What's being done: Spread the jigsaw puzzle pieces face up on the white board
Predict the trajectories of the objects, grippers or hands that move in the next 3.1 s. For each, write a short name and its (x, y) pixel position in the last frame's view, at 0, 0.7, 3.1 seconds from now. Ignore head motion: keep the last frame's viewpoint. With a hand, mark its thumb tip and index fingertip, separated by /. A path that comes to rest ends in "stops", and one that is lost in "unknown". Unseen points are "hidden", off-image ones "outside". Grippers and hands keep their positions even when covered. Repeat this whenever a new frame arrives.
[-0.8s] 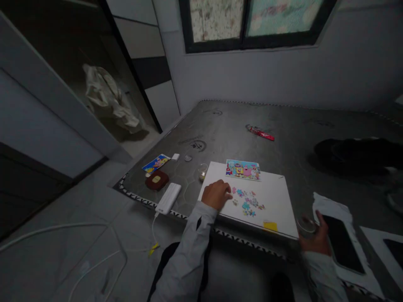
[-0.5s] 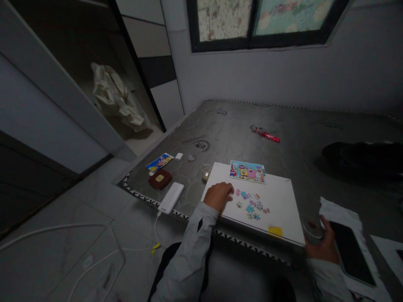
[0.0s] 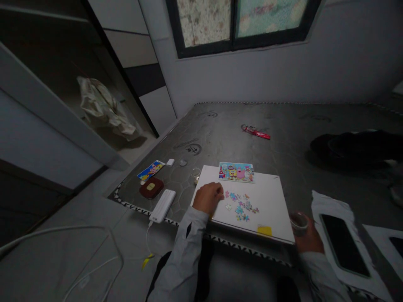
clear jar for pastel puzzle pieces: (298, 223) (299, 227) (294, 231)
left hand: (222, 197)/(223, 195) (224, 201)/(227, 196) (249, 197)/(252, 196)
right hand: (289, 222)/(297, 210) (289, 226)/(296, 216) (286, 229)/(294, 221)

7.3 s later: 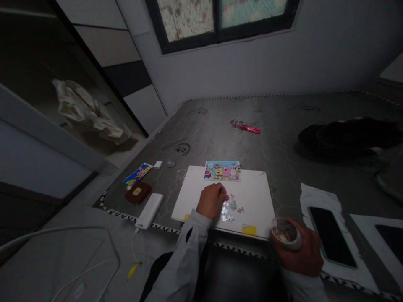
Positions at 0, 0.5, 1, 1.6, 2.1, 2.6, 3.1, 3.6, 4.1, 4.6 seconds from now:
clear jar for pastel puzzle pieces: (286, 234) (286, 235) (283, 234) (287, 236) (285, 232) (284, 232) (284, 232) (278, 232) (283, 236) (283, 230)
bunch of pastel jigsaw pieces: (230, 209) (235, 209) (262, 216) (269, 220) (231, 211) (231, 211) (231, 211) (234, 205) (232, 211) (232, 211)
left hand: (226, 197)/(225, 196) (229, 199)/(231, 194) (272, 215)/(270, 215) (271, 222)/(272, 218) (224, 212)/(226, 204) (220, 203)/(222, 202) (222, 209)/(223, 206) (239, 202)/(240, 199) (279, 235)/(282, 233) (222, 218)/(220, 212)

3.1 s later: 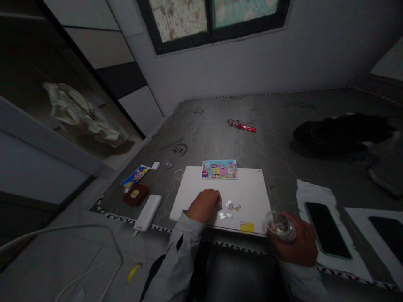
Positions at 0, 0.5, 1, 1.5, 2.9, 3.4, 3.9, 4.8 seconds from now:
bunch of pastel jigsaw pieces: (228, 210) (231, 203) (229, 209) (229, 209) (231, 206) (232, 205) (225, 204) (239, 207)
left hand: (219, 208)/(220, 204) (235, 200)/(236, 197) (275, 230)/(278, 229) (219, 216)/(218, 211) (224, 212)/(225, 208) (230, 206)/(231, 201) (222, 210)/(227, 203) (238, 211)/(241, 206)

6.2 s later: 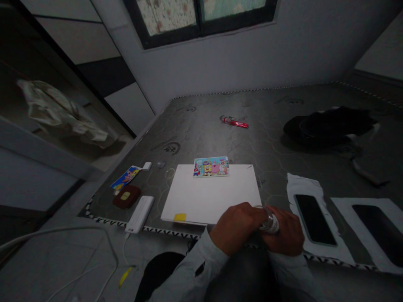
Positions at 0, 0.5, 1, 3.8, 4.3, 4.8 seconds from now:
clear jar for pastel puzzle pieces: (269, 222) (269, 224) (290, 215) (123, 183) (157, 191) (163, 187)
bunch of pastel jigsaw pieces: (266, 223) (277, 221) (289, 219) hidden hidden hidden
left hand: (262, 226)/(264, 223) (263, 226)/(263, 225) (250, 209)/(260, 204) (131, 183)/(125, 185) (163, 196)/(156, 187) (165, 193)/(159, 188)
right hand: (261, 219)/(267, 208) (260, 219)/(267, 208) (274, 211)/(292, 204) unknown

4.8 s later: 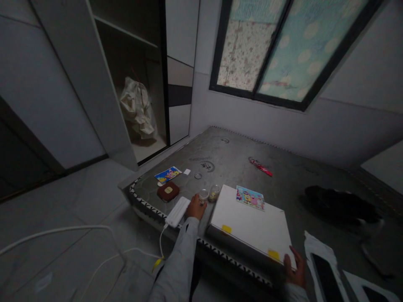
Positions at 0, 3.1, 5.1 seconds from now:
clear jar for pastel puzzle pieces: (203, 196) (196, 192) (196, 192)
left hand: (205, 203)/(200, 196) (213, 199)/(215, 195) unknown
right hand: (285, 254)/(290, 249) (228, 178)/(229, 176) unknown

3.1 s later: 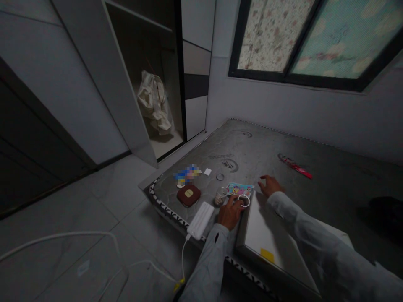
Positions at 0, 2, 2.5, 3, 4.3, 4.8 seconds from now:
clear jar of yellowish puzzle pieces: (242, 203) hidden hidden outside hidden hidden
dark blue and yellow picture card: (188, 174) hidden (235, 161) (291, 233) (294, 220) (294, 220)

